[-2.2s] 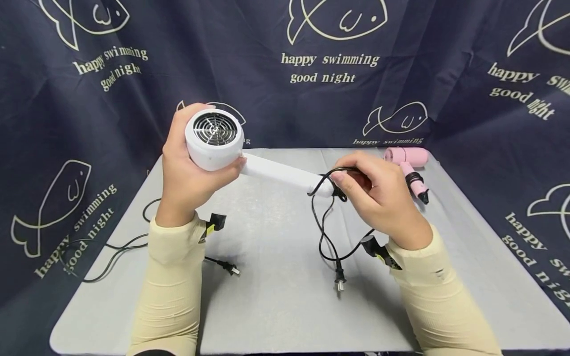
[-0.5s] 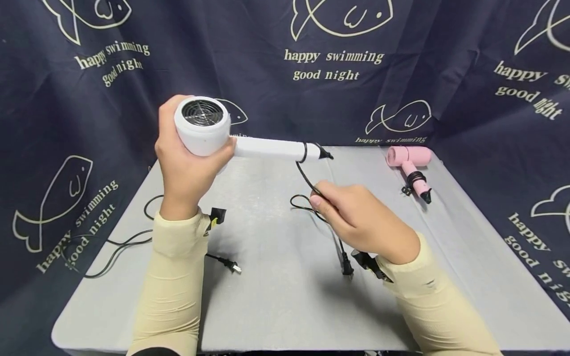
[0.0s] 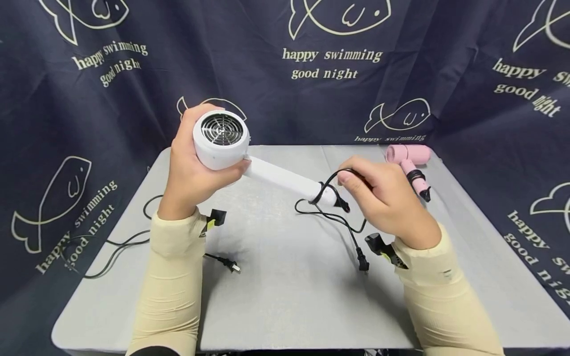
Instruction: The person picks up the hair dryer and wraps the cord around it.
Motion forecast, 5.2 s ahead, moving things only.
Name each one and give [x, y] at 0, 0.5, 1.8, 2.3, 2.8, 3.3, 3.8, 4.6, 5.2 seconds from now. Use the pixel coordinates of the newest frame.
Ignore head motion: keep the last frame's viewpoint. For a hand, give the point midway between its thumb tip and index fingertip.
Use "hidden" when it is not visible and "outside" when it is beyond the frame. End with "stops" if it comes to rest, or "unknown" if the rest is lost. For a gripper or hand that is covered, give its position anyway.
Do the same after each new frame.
white hair dryer with black cord: [255, 167] [248, 170] [249, 156] [253, 170] [243, 167] [229, 143] [238, 140] [269, 174] [257, 168]
left hand: [238, 136] [231, 135] [228, 124] [235, 135] [224, 132] [202, 114] [210, 112] [252, 141] [238, 134]
right hand: [345, 182] [335, 184] [328, 200] [335, 187] [322, 192] [302, 207] [312, 211] [348, 195] [337, 181]

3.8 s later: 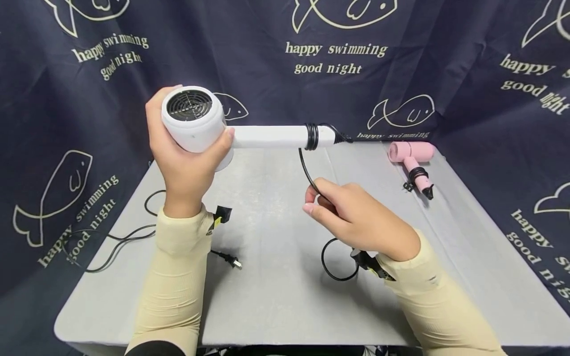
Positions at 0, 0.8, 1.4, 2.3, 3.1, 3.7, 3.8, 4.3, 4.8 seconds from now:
white hair dryer with black cord: [240, 136] [272, 170] [260, 164] [234, 135] [271, 166] [267, 177] [265, 178] [253, 163] [245, 145]
left hand: [212, 108] [255, 137] [241, 130] [201, 106] [256, 135] [248, 144] [245, 143] [229, 126] [216, 110]
right hand: [315, 209] [352, 193] [341, 179] [308, 214] [334, 199] [343, 187] [342, 189] [328, 200] [307, 210]

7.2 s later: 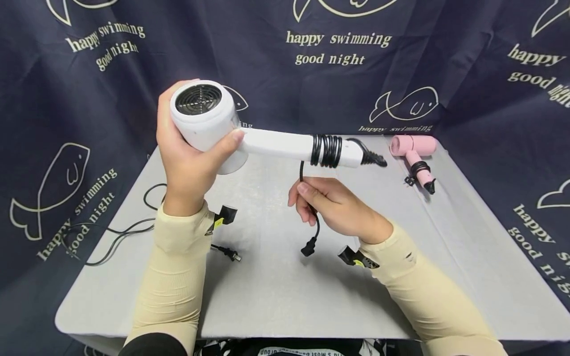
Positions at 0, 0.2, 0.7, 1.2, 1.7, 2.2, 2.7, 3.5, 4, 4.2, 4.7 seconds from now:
white hair dryer with black cord: [251, 141] [246, 131] [253, 138] [271, 164] [269, 174] [256, 157] [259, 140] [278, 161] [285, 179] [284, 186] [280, 186]
left hand: [223, 105] [215, 101] [227, 107] [256, 130] [249, 136] [231, 117] [229, 106] [263, 126] [275, 144] [275, 153] [272, 148]
right hand: [302, 197] [300, 199] [321, 204] [345, 177] [340, 182] [315, 198] [308, 197] [328, 200] [345, 188] [339, 187] [314, 185]

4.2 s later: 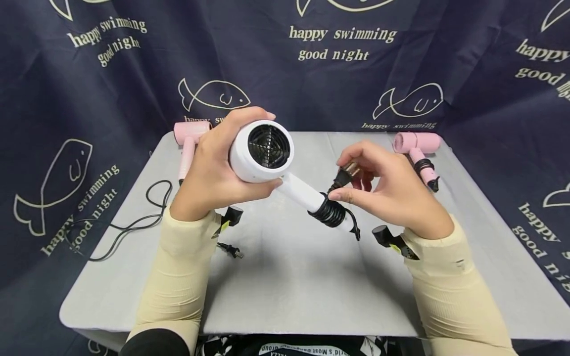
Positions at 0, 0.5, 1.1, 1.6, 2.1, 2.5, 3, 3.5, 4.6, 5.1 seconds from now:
white hair dryer with black cord: [288, 184] [283, 183] [287, 168] [338, 132] [379, 147] [381, 149] stops
left hand: [279, 150] [275, 145] [277, 131] [269, 126] [274, 133] [276, 137] [275, 137] [276, 139] [196, 163] [189, 169]
right hand: [343, 185] [317, 183] [311, 179] [353, 165] [391, 168] [395, 166] [401, 162] [398, 168] [398, 153] [401, 145]

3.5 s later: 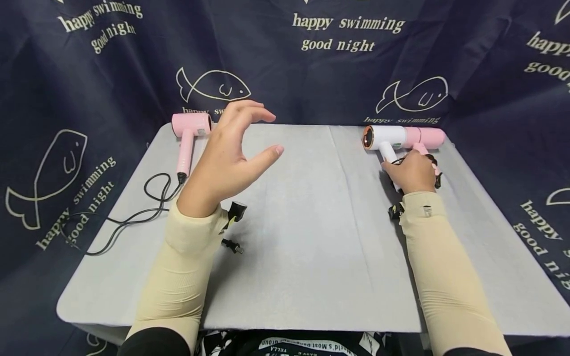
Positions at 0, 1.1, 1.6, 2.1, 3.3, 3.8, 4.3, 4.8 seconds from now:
light pink hair dryer with black cord: [188, 133] [190, 132] [189, 133] [196, 115] [246, 60] [249, 79] [259, 132] [218, 121]
left hand: [281, 134] [195, 157] [188, 163] [189, 147] [327, 121] [253, 103] [222, 87] [176, 79]
right hand: [402, 164] [403, 149] [407, 141] [406, 140] [318, 148] [338, 148] [347, 163] [361, 135]

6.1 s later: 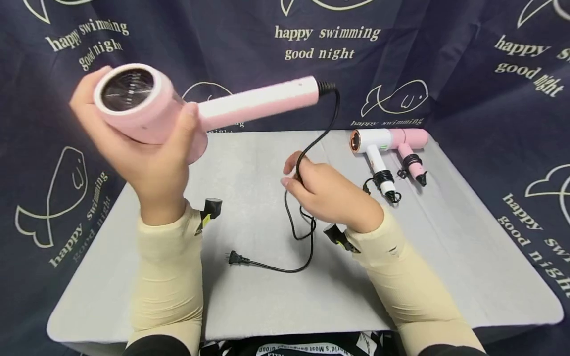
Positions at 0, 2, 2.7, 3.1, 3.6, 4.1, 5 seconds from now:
light pink hair dryer with black cord: [205, 116] [239, 144] [215, 116] [208, 117] [230, 137] [238, 150] [192, 114]
left hand: [154, 87] [213, 106] [175, 91] [171, 89] [205, 106] [214, 117] [148, 89]
right hand: [290, 177] [314, 169] [292, 163] [300, 151] [324, 136] [330, 131] [297, 178]

